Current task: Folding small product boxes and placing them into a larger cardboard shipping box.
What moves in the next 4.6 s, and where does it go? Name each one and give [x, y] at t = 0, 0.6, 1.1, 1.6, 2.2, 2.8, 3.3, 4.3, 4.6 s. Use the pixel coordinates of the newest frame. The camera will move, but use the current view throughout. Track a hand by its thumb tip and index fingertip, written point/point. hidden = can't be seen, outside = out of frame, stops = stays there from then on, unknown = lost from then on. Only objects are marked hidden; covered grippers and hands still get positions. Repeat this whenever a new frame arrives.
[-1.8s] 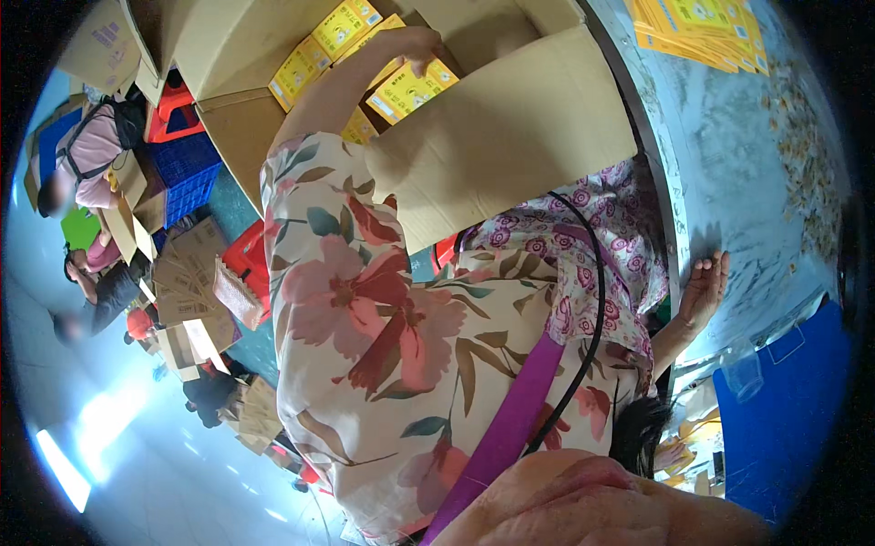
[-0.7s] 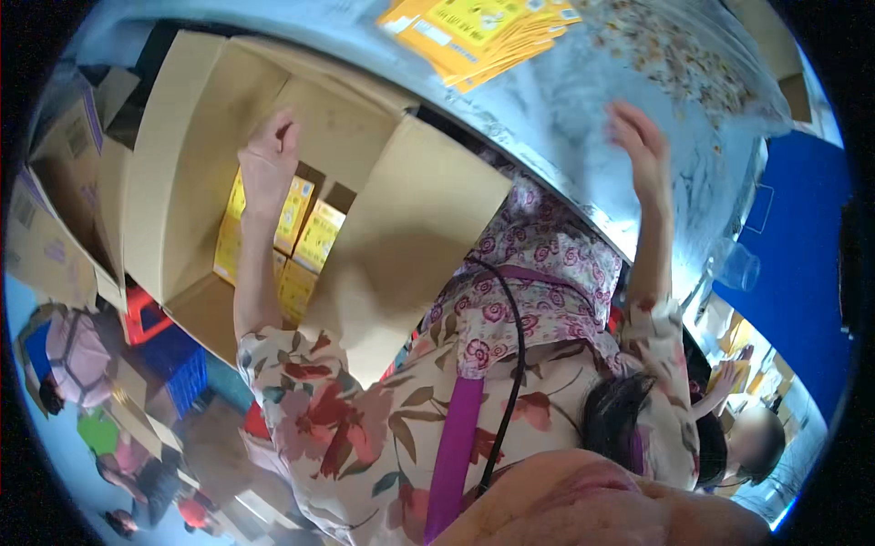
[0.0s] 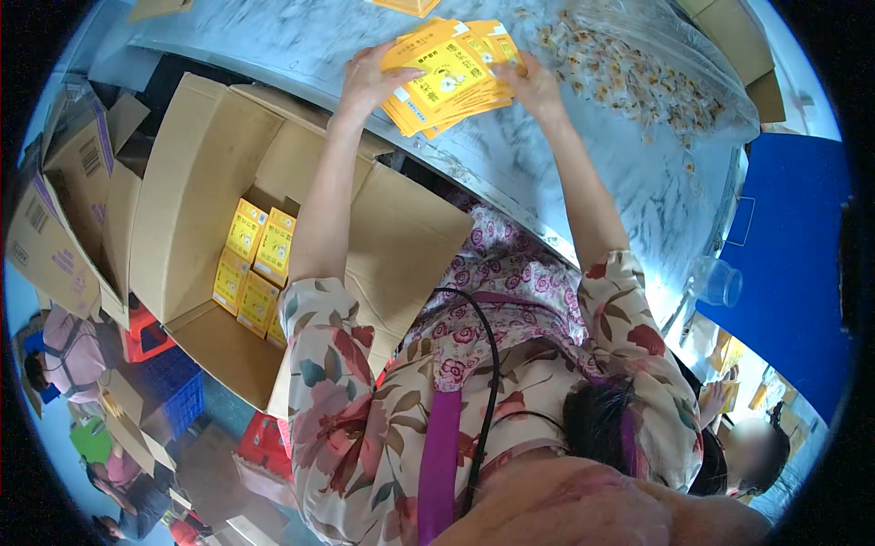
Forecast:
yellow product box: [440, 74] [459, 75] [472, 72] [521, 156] [565, 200] [542, 250] [545, 283] [543, 300] [543, 301]
left hand: [421, 71]/[396, 44] [470, 114]/[432, 48] [480, 104]/[449, 37] [543, 146]/[542, 83] [543, 254]/[571, 147] [504, 248]/[530, 218] [533, 284]/[517, 204] [526, 273]/[545, 257] [536, 287]/[552, 269]
right hand: [494, 68]/[508, 56] [481, 69]/[496, 55] [508, 65]/[513, 52] [563, 162]/[557, 143] [594, 196]/[582, 172] [574, 265]/[612, 199] [572, 286]/[606, 243] [589, 281]/[562, 270] [588, 280]/[563, 268]

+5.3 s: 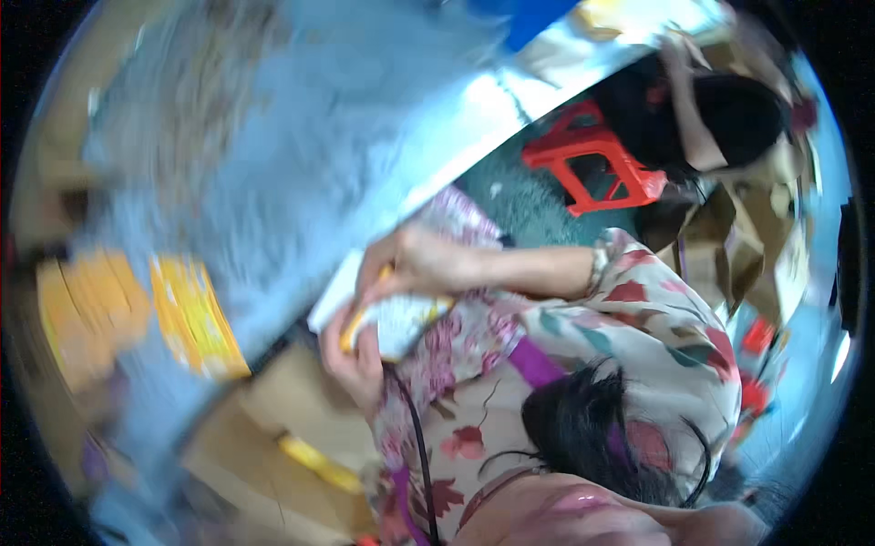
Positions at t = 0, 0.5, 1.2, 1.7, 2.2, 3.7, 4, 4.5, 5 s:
yellow product box: [394, 314] [394, 316] [282, 300] [283, 273] [261, 284] [274, 263] [267, 262] [267, 262] [279, 258]
handful of wrapped candies: hidden hidden hidden hidden [340, 181] [346, 187] [349, 186] [369, 161] [369, 161]
left hand: [369, 324]/[352, 300] [354, 308]/[339, 279] [260, 334]/[246, 322] [260, 321]/[257, 297] [236, 335]/[229, 312] [321, 300]/[293, 285] [361, 206]/[317, 177] [323, 115]/[318, 91] [304, 253]/[230, 231]
right hand: [381, 296]/[376, 285] [352, 292]/[358, 281] [233, 158]/[221, 144] [316, 156]/[309, 139] [424, 99]/[412, 78] [381, 151]/[360, 142] [374, 170]/[355, 147] [429, 120]/[425, 83] [408, 171]/[395, 95]

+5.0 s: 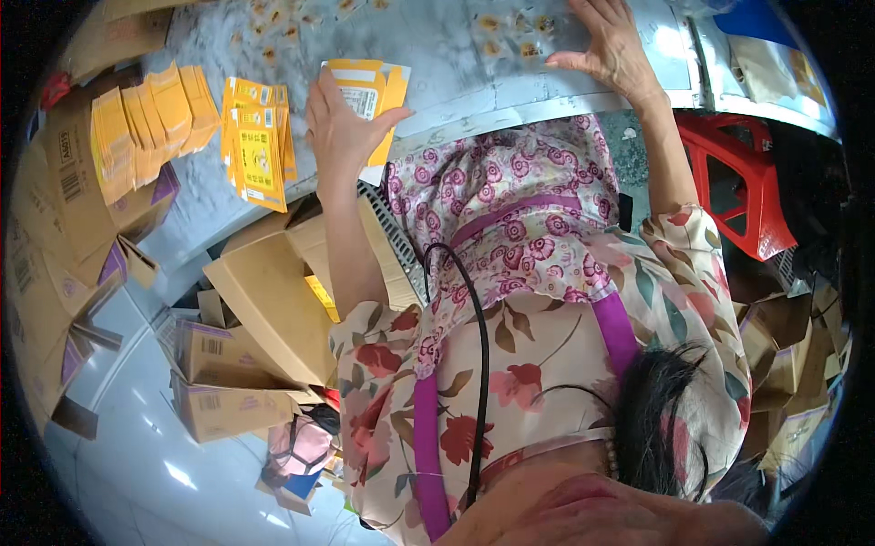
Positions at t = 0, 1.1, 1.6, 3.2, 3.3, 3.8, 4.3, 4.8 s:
yellow product box: [364, 106] [511, 22] outside [370, 72] [359, 75] [256, 130] [367, 136] [414, 210]
left hand: [398, 108]/[320, 64] [460, 69]/outside [459, 54]/outside [480, 56]/[379, 2] [477, 46]/outside [380, 62]/[302, 40] [401, 93]/[357, 58] [404, 172]/[406, 139]
right hand: [549, 67]/outside [500, 18]/outside outside outside outside [337, 31]/outside [481, 32]/outside [497, 131]/[483, 130]

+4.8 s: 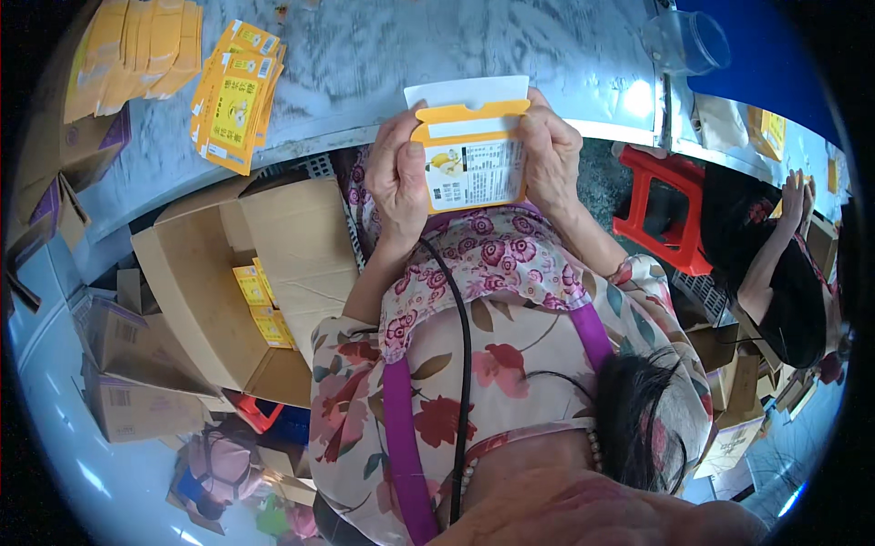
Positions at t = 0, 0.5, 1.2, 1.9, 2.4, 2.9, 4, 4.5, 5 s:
yellow product box: [472, 153] [461, 196] [469, 114] [380, 123] [304, 129] [207, 292] [239, 216] [230, 230] [227, 236]
yellow product box: [235, 109] [235, 109] [235, 109] [235, 109] [235, 109] [235, 109] [235, 109] [235, 109] [280, 52]
left hand: [411, 141]/[415, 112] [435, 181]/[431, 164] [479, 163]/[477, 120] [406, 180]/[405, 156] [347, 154]/[315, 135] [200, 301]/[179, 300] [236, 224]/[221, 217] [256, 233]/[235, 218] [214, 160]/[186, 153]
right hand: [518, 120]/[498, 119] [484, 176]/[481, 156] [594, 101]/[527, 67] [450, 113]/[430, 87] [381, 145]/[370, 104] [357, 184]/[334, 145] [377, 208]/[354, 192] [304, 17]/outside [294, 18]/outside

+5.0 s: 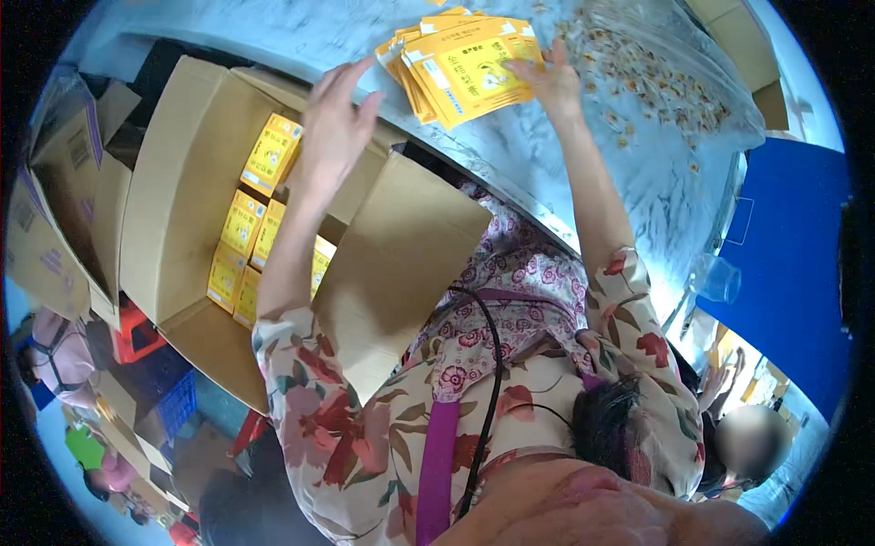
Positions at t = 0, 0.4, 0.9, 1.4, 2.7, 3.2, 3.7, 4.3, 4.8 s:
yellow product box: [476, 71] [472, 74] [461, 76] [418, 63] [533, 63] [590, 132] [548, 206] [548, 241] [559, 264]
stack of flat yellow cartons: [458, 66] [457, 62] [447, 66] [441, 60] [425, 61] stops
left hand: [370, 93]/[353, 58] [423, 75]/[391, 43] [430, 133]/[380, 127] [399, 59]/[398, 53] [483, 27]/[477, 14] [590, 132]/[611, 105] [535, 205]/[579, 195] [525, 258]/[548, 218] [537, 290]/[572, 235]
right hand: [511, 61]/[538, 51] [502, 74]/[508, 71] [522, 70]/[546, 59] [452, 83]/[471, 68] [563, 70]/[567, 45] [601, 134]/[612, 79] [567, 221]/[598, 145] [574, 237]/[593, 186] [600, 257]/[617, 228]

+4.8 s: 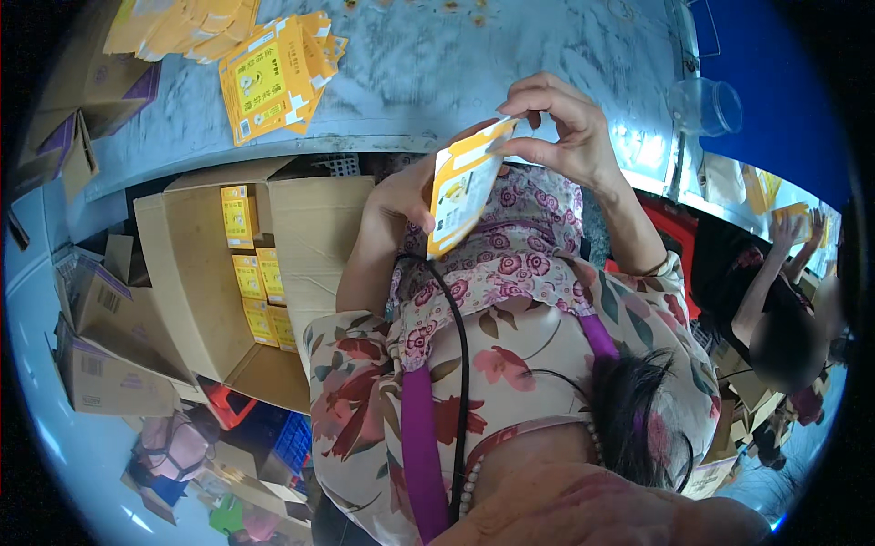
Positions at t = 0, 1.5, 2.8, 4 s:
yellow product box: [465, 184] [486, 165] [476, 201] [395, 136]
left hand: [433, 227]/[490, 141] [454, 159]/[460, 135] [457, 192]/[450, 162] [353, 141]/[327, 134]
right hand: [504, 153]/[502, 112] [556, 140]/[552, 91] [496, 184]/[494, 172] [552, 40]/[540, 28]

